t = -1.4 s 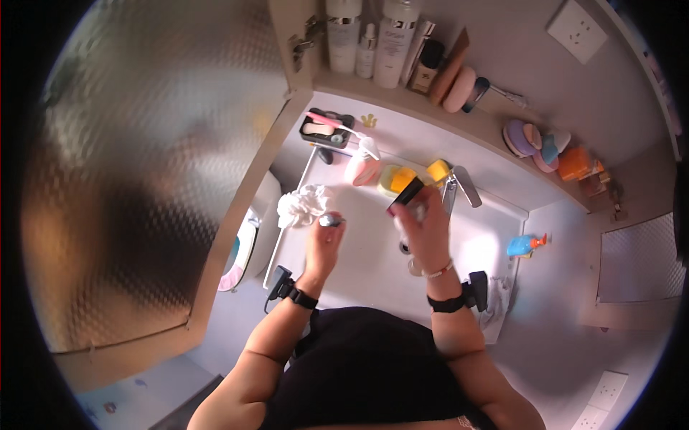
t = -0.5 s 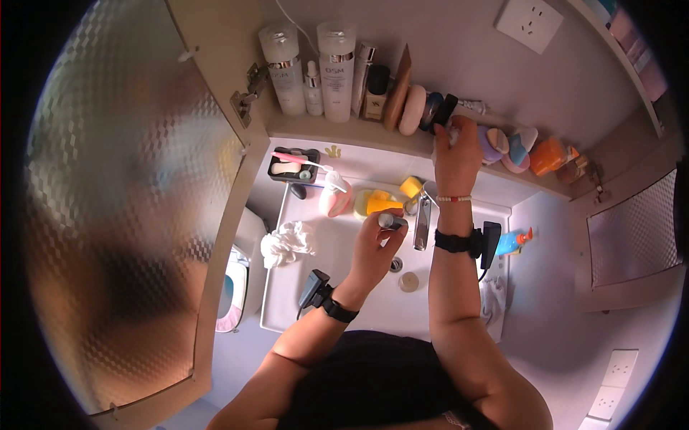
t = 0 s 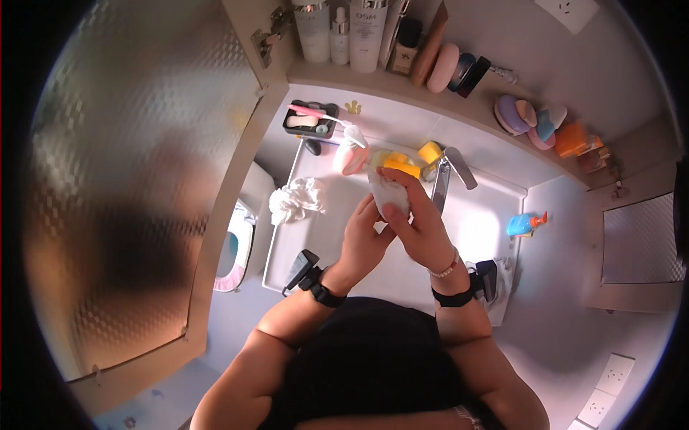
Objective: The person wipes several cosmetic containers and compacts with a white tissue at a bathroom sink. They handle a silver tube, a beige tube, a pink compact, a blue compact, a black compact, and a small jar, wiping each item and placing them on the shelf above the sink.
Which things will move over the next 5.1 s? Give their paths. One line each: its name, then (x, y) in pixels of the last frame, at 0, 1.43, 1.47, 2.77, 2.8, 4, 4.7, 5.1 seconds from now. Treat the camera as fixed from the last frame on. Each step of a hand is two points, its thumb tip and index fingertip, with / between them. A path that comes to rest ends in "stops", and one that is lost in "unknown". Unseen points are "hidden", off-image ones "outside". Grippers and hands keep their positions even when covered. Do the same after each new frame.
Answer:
black lipstick tube with silver ends: hidden (364, 262) (364, 263) (355, 254) (357, 254) (355, 235) (427, 155) (447, 113)
white tissue: (389, 191) (400, 242) (393, 248) (399, 273) (390, 254) (398, 263) (436, 200) (476, 110)
left hand: (399, 223)/(398, 199) (351, 281)/(346, 219) (355, 286)/(347, 220) (341, 263)/(345, 223) (344, 264)/(348, 224) (352, 249)/(345, 210) (422, 177)/(417, 149) (446, 128)/(439, 106)
right hand: (386, 206)/(385, 180) (401, 253)/(400, 213) (393, 261)/(390, 222) (394, 276)/(391, 247) (395, 270)/(396, 233) (372, 262)/(378, 244) (426, 166)/(435, 151) (475, 73)/(488, 45)

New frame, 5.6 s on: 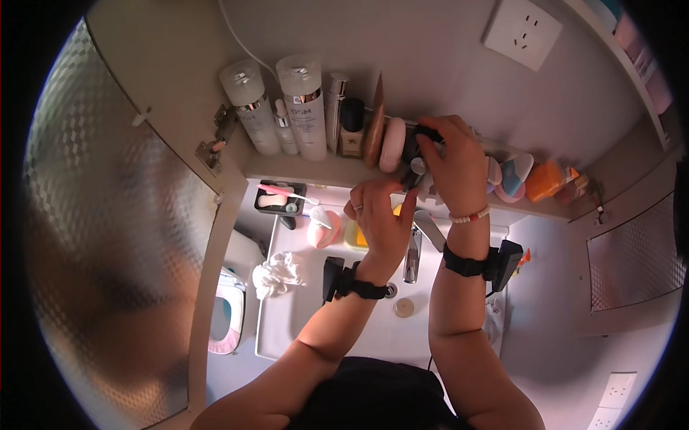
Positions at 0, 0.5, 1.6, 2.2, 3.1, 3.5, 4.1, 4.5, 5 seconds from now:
black rectangular compact: (427, 137) (460, 145) (427, 167) (423, 155) stops
black lipstick tube with silver ends: (413, 174) (413, 160) hidden hidden hidden hidden hidden hidden hidden
white tissue: (428, 187) (456, 195) (433, 191) hidden hidden hidden hidden hidden hidden
dark blue round compact: (412, 145) (443, 154) (411, 160) (407, 156) stops
left hand: (411, 192)/(400, 185) (414, 192)/(409, 181) (401, 211)/(400, 185) (401, 215)/(401, 185) (377, 206)/(375, 178) (378, 186)/(372, 157) (376, 181)/(365, 165) (383, 168)/(373, 158) (399, 166)/(386, 129)
right hand: (425, 137)/(426, 121) (459, 145)/(463, 128) (415, 184)/(441, 153) (417, 173)/(435, 142) (405, 184)/(426, 153) (414, 186)/(441, 154) (387, 194)/(391, 184) (412, 196)/(417, 192) (411, 190)/(413, 186)

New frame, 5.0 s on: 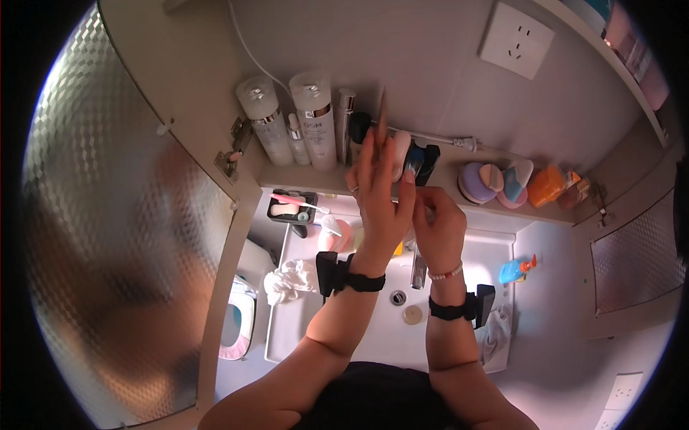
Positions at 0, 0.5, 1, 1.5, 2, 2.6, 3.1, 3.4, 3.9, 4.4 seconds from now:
black rectangular compact: (428, 163) (428, 163) (426, 158) (420, 157) hidden hidden hidden hidden hidden (400, 173)
white tissue: hidden (430, 197) (409, 202) (406, 200) (380, 177) (380, 167) (384, 173) (383, 169) (389, 144) (414, 122)
beige squeeze tube: (381, 126) (374, 129) (342, 136) (337, 143) (326, 149) (300, 158) (308, 158) (323, 155) (344, 145) (350, 134)
foundation bottle with black cap: (358, 131) (358, 131) (358, 131) (358, 131) (358, 131) (360, 143) (362, 141) (365, 137) (370, 110) (397, 87)
left hand: (404, 176)/(391, 141) (393, 195)/(379, 154) (366, 201)/(354, 164) (370, 200)/(354, 165) (358, 206)/(343, 176) (341, 214)/(322, 183) (348, 216)/(333, 184) (357, 211)/(349, 184) (367, 196)/(362, 167) (375, 190)/(364, 155)
right hand: (417, 198)/(418, 194) (411, 187)/(440, 165) (398, 179)/(418, 164) (395, 182)/(419, 159) (373, 129)/(381, 99) (366, 118)/(371, 94) (363, 133)/(373, 116) (368, 124)/(381, 112) (374, 94)/(386, 79) (412, 72)/(425, 55)

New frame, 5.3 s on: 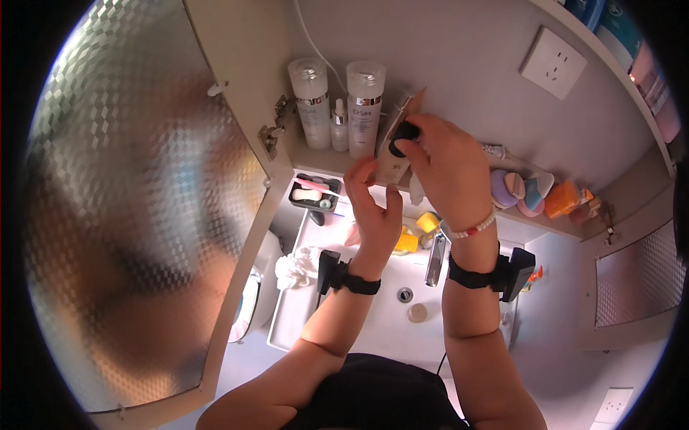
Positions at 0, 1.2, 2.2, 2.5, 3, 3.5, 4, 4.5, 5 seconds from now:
black rectangular compact: (444, 167) (444, 167) (444, 167) (444, 167) (444, 167) (454, 159) (457, 178) (454, 178) (460, 165)
white tissue: (418, 189) (463, 185) (417, 147) (412, 141) (417, 144) (460, 199) (459, 208) (458, 215) (463, 195)
slim silver tube: (395, 120) (395, 120) (383, 129) stops
left hand: (390, 189)/(373, 162) (402, 182)/(386, 165) (401, 182)/(386, 165) (398, 176)/(386, 164) (398, 176)/(373, 160) (387, 171)/(352, 155) (390, 169)/(360, 155) (388, 169)/(366, 159) (431, 197)/(430, 184)
right hand: (405, 144)/(412, 123) (456, 130)/(471, 121) (392, 89)/(399, 87) (395, 90)/(399, 86) (392, 98)/(403, 89) (446, 166)/(470, 147) (467, 185)/(479, 163) (469, 187)/(472, 171) (465, 166)/(475, 142)

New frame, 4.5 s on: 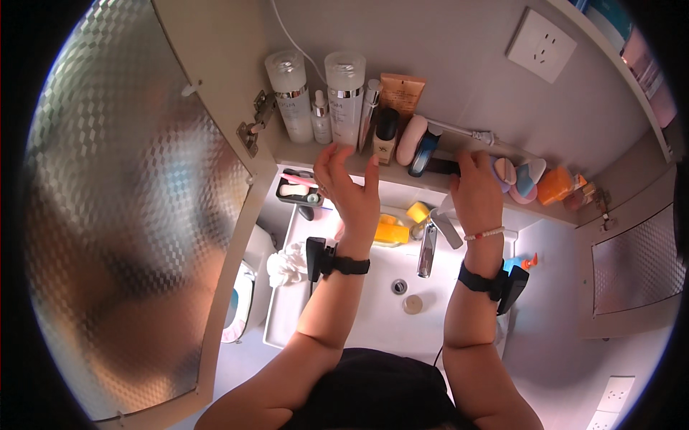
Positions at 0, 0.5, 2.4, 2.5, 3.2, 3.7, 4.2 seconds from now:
black rectangular compact: (442, 167) (447, 153) (445, 166) stops
white tissue: (448, 204) (451, 183) hidden hidden (467, 312) (451, 335) (473, 325)
small round jar with gold lid: (412, 304) (412, 304) (402, 302) (401, 302) (420, 320) (449, 343) (444, 330)
left hand: (374, 160)/(350, 150) (419, 187)/(417, 174) (401, 318)/(405, 314) (398, 321)/(402, 316) (432, 337)/(424, 313) (457, 356)/(452, 330) (454, 359)/(444, 314)
right hand: (458, 175)/(460, 159) (452, 154)/(462, 129) (403, 308)/(408, 296) (401, 308)/(405, 297) (473, 311)/(469, 293) (459, 330)/(453, 314) (479, 314)/(466, 313)

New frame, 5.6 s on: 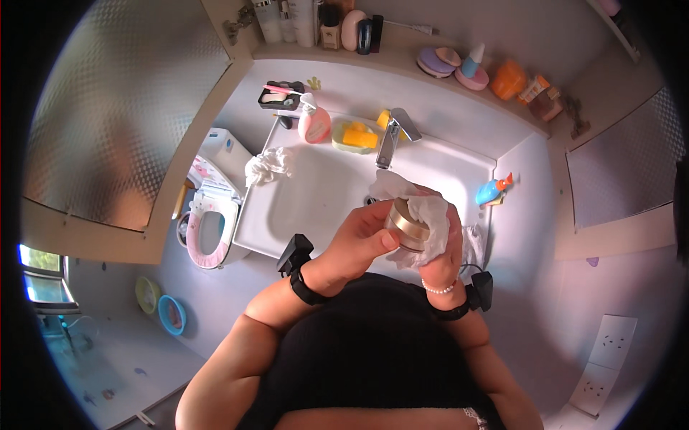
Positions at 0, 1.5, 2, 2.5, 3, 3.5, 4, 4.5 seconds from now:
white tissue: (426, 224) (437, 234) (427, 220) (480, 226) (430, 204) (430, 251) (426, 213) (451, 206)
small round jar with gold lid: (408, 225) (445, 219) (437, 220) (430, 220) (418, 221) (428, 222) (403, 206) (425, 221)
left hand: (393, 240)/(421, 204) (420, 244)/(410, 214) (431, 249)/(428, 210) (423, 251)/(426, 198) (421, 256)/(415, 192) (424, 255)/(412, 190) (409, 238)/(390, 179) (417, 257)/(420, 179)
right hand: (448, 232)/(415, 195) (481, 201)/(448, 191) (451, 212)/(443, 203) (520, 186)/(498, 183) (436, 209)/(417, 188) (446, 196)/(426, 190) (430, 224)/(417, 186) (470, 214)/(427, 182)

